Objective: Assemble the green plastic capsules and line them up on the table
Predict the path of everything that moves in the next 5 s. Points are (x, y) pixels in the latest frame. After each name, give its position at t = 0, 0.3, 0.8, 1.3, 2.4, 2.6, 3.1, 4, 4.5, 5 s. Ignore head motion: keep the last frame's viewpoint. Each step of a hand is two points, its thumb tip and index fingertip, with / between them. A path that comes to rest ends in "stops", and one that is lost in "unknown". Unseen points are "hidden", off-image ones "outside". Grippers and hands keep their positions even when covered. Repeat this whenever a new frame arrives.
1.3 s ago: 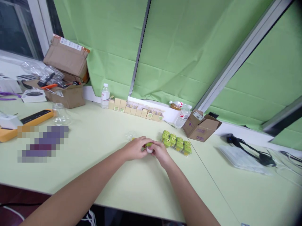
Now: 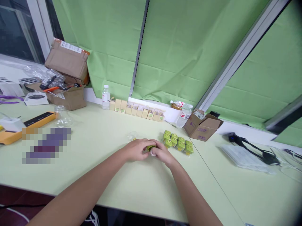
green plastic capsule lid: (150, 148) (149, 144) (147, 137) (147, 137) (148, 137) (149, 139) (148, 141) (149, 142) (155, 141) (146, 146)
small white roller: (153, 153) (154, 148) (156, 142) (155, 146) (152, 148) stops
thin white pin: hidden hidden hidden hidden (143, 137) (144, 137) (144, 139) (143, 134) (143, 132) (138, 131)
left hand: (148, 153)/(159, 146) (146, 149)/(153, 140) (145, 143)/(150, 132) (145, 142)/(149, 131) (146, 139)/(147, 136) (148, 140)/(150, 138) (148, 141)/(150, 140) (145, 143)/(146, 144) (144, 132)/(141, 134) (143, 131)/(140, 128)
right hand: (153, 152)/(147, 145) (154, 149)/(150, 142) (151, 143)/(153, 137) (152, 147)/(151, 138) (154, 140)/(153, 137) (153, 140)/(152, 137) (152, 142)/(150, 140) (149, 149)/(148, 136) (151, 143)/(154, 136) (144, 149)/(145, 141)

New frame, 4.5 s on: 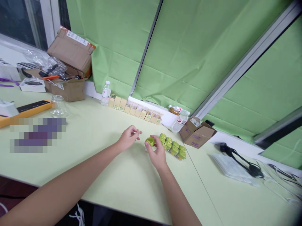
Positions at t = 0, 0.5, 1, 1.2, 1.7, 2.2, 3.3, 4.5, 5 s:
green plastic capsule lid: (150, 142) (141, 146) (141, 146) (141, 146) (141, 146) (141, 146) hidden (144, 140) (146, 141)
thin white pin: (139, 132) (134, 131) (143, 139) (143, 139) (144, 140) (151, 141) hidden hidden hidden
left hand: (140, 132)/(137, 133) (140, 131)/(137, 128) (142, 139)/(144, 136) (142, 141)/(145, 138) (143, 142)/(145, 138) (136, 150)/(146, 142) (142, 148)/(149, 144) (141, 144)/(148, 138) (142, 146)/(150, 139)
right hand: (146, 143)/(150, 137) (139, 149)/(141, 141) (149, 142)/(146, 139) (148, 142)/(143, 140) (146, 143)/(144, 140) (150, 141)/(150, 141) (147, 144)/(144, 145) (147, 142)/(149, 138) (146, 141)/(147, 138)

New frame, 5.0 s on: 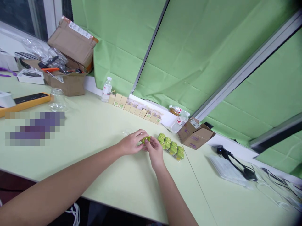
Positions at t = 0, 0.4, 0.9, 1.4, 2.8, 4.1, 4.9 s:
green plastic capsule lid: (146, 140) (148, 142) (147, 143) (147, 140) (140, 136) (140, 142) (138, 144)
small white roller: hidden hidden hidden hidden (150, 141) (145, 142) (142, 143)
left hand: (142, 144)/(149, 138) (142, 146)/(150, 140) (146, 147)/(151, 140) (148, 145)/(150, 136) (140, 139)/(143, 132) (145, 147)/(142, 142) (143, 148)/(141, 143)
right hand: (146, 140)/(147, 137) (147, 141)/(148, 141) (149, 140)/(149, 142) (150, 140)/(149, 140) (147, 142)/(150, 138) (144, 143)/(145, 139) (143, 145)/(143, 140)

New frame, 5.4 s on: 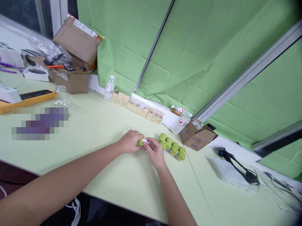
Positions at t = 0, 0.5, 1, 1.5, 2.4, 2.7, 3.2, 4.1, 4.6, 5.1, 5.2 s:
green plastic capsule lid: (140, 142) (141, 143) (149, 136) (145, 139) (145, 140) (144, 137) (142, 136) (146, 138) (134, 128) (132, 132) (132, 132)
small white roller: (144, 142) (145, 142) (151, 137) (148, 139) (148, 138) (146, 136) (144, 139) (147, 141) hidden hidden hidden
left hand: (144, 145)/(142, 141) (143, 145)/(143, 141) (147, 136)/(145, 132) (149, 138)/(149, 138) (147, 136)/(149, 137) (146, 133)/(148, 135) (145, 130)/(146, 137) (146, 133)/(146, 137) (133, 123)/(133, 126) (132, 127)/(133, 131) (133, 128)/(132, 131)
right hand: (144, 143)/(144, 140) (144, 142)/(145, 140) (150, 139)/(152, 137) (149, 140)/(149, 138) (149, 140)/(153, 138) (153, 138)/(154, 137) (151, 139)/(148, 138) (144, 143)/(147, 136) (144, 143)/(146, 138) stops

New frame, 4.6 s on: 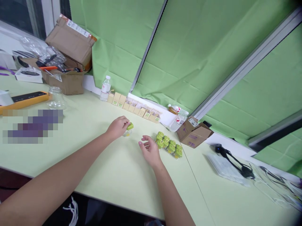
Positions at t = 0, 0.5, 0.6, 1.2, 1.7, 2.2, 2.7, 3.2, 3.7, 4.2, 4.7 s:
green plastic capsule lid: (130, 127) (129, 131) (129, 131) (107, 114) (102, 112) (98, 109) stops
clear plastic capsule cup: (126, 133) (128, 135) (128, 135) (106, 117) (102, 115) (98, 112) stops
green plastic capsule lid: hidden hidden hidden hidden hidden (159, 145) (139, 142) (151, 139) (151, 141) (149, 138) (145, 138)
clear plastic capsule cup: hidden hidden hidden hidden hidden hidden (135, 144) (129, 131) (134, 137) (136, 143) (136, 143)
left hand: (129, 122)/(129, 125) (129, 126)/(130, 130) (129, 127)/(129, 131) (107, 112)/(108, 113) (110, 115)/(110, 115) (114, 119)/(114, 117) (140, 150)/(144, 139) (134, 136)/(134, 129) (137, 144)/(137, 136) (139, 134)/(139, 129) (140, 141)/(147, 135)
right hand: (141, 142)/(142, 137) (140, 143)/(141, 138) (140, 143)/(141, 138) (143, 141)/(143, 138) (154, 138)/(154, 134) (162, 143)/(161, 144) (145, 139)/(143, 140) (155, 137)/(156, 139) (155, 138)/(155, 139) (149, 138)/(151, 138) (145, 139)/(147, 135)

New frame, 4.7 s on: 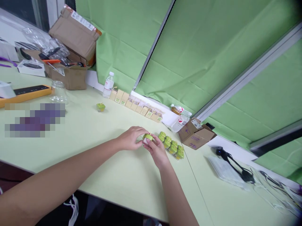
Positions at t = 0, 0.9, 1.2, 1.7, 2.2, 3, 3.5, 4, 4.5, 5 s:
green plastic capsule lid: (148, 137) (150, 138) (150, 140) (146, 138) (141, 127) (139, 124) (140, 126) (141, 127) (142, 129) (148, 135)
small white roller: (146, 141) (148, 141) (149, 143) (149, 144) (158, 137) (152, 140) (151, 142) (146, 143) stops
left hand: (142, 141)/(150, 135) (143, 142)/(154, 137) (144, 144)/(156, 137) (143, 142)/(151, 135) (143, 132)/(143, 127) (138, 123)/(139, 128) (140, 125)/(140, 129) (141, 126)/(140, 131) (145, 132)/(145, 130) (148, 143)/(151, 130)
right hand: (148, 139)/(149, 134) (146, 142)/(146, 137) (146, 144)/(146, 135) (149, 146)/(146, 137) (152, 138)/(155, 135) (150, 141)/(152, 139) (150, 145)/(150, 138) (147, 147)/(148, 140) (155, 138)/(155, 135) (150, 140)/(150, 136)

